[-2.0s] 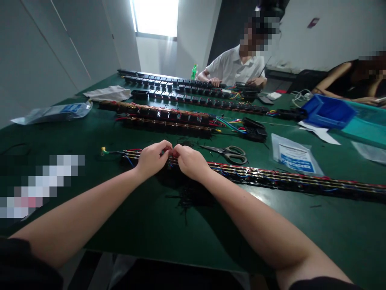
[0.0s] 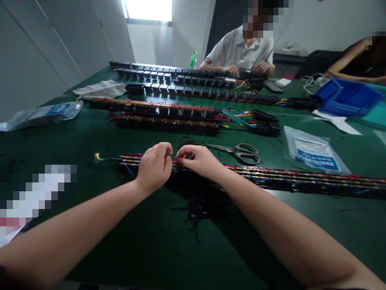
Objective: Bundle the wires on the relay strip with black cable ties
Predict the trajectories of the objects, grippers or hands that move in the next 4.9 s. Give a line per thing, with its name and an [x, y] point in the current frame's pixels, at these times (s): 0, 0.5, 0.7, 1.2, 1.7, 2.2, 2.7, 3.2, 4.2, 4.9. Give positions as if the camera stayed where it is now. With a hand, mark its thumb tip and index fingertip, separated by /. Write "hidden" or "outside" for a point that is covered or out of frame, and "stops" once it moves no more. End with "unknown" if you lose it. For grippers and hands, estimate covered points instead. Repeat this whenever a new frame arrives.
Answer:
black cable tie: [176, 160] [176, 156] [175, 156] [175, 158] [174, 158] [173, 157] [174, 154] [177, 156] hidden [177, 152]
left hand: [168, 156]/[171, 152] [169, 157]/[169, 160] [170, 156]/[169, 159] [168, 157]/[169, 159] [169, 156]/[169, 159] [170, 156]/[169, 159] [171, 156]/[172, 157] [173, 156]/[172, 158] stops
right hand: [181, 160]/[177, 161] [179, 158]/[177, 160] [178, 156]/[177, 159] [179, 160]/[177, 162] [175, 161]/[175, 163] [174, 157]/[176, 161] [175, 153]/[177, 157] [180, 154]/[181, 156] [190, 188]/[189, 193] [181, 148]/[185, 147]

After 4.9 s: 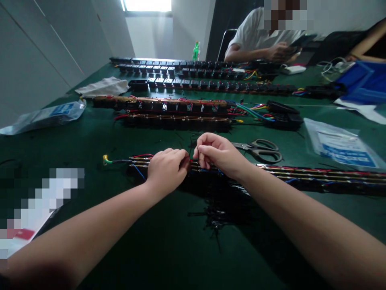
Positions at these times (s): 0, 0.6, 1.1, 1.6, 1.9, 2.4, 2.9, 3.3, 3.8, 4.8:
black cable tie: [192, 153] [191, 150] [192, 150] [191, 151] [192, 155] [190, 157] [193, 159] [192, 160] stops
left hand: [185, 159]/[184, 162] [182, 157]/[184, 161] [180, 157]/[185, 159] [176, 157]/[183, 158] [175, 158]/[182, 162] [177, 160]/[183, 165] [183, 172]/[191, 169] [191, 174]/[191, 171] [193, 164]/[190, 166] [192, 163]/[187, 167]
right hand: [197, 148]/[201, 147] [195, 149]/[194, 143] [197, 143]/[200, 141] [192, 148]/[198, 143] [191, 152]/[196, 150] [193, 160]/[194, 159] [193, 159]/[192, 158] [194, 159]/[194, 158] [194, 163]/[193, 156] [196, 164]/[196, 162]

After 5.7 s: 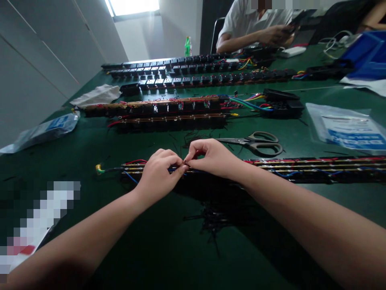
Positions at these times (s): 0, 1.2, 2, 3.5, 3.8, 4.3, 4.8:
left hand: [185, 165]/[181, 169] [184, 164]/[180, 168] [185, 166]/[181, 170] [174, 172]/[182, 166] [177, 172]/[183, 169] [181, 175]/[185, 173] [183, 173]/[185, 175]

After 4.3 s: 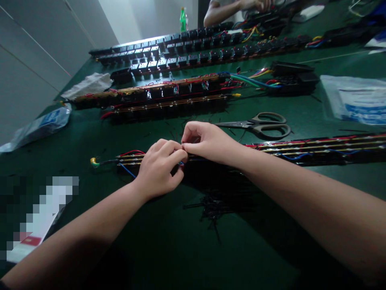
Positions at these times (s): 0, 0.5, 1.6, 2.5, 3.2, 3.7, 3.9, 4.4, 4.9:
left hand: [179, 164]/[183, 162] [181, 161]/[183, 163] [181, 152]/[177, 157] [179, 151]/[177, 155] [180, 151]/[177, 152] [179, 151]/[176, 156] [179, 153]/[176, 157] [178, 155]/[175, 160] [178, 154]/[177, 156]

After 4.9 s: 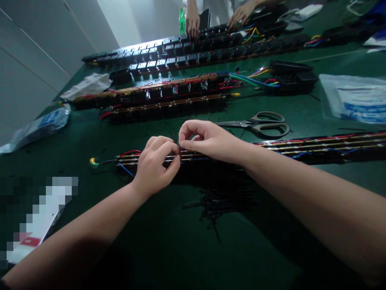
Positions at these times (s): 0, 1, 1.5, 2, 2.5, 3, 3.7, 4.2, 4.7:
right hand: [181, 145]/[182, 143] [189, 145]/[181, 146] [189, 147]/[180, 149] [186, 158]/[182, 160] [184, 158]/[180, 159] [184, 160]/[181, 160] stops

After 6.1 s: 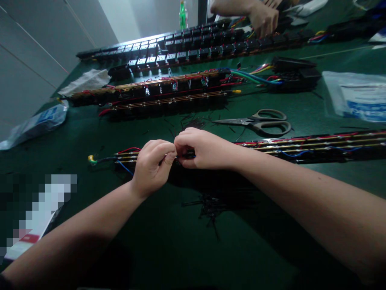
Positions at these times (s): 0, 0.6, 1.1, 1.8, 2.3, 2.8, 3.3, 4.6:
left hand: [173, 152]/[176, 155] [174, 153]/[177, 156] [175, 153]/[176, 156] [175, 153]/[176, 156] [175, 153]/[176, 156] [175, 153]/[176, 157] [175, 153]/[176, 156] [165, 148]/[165, 145]

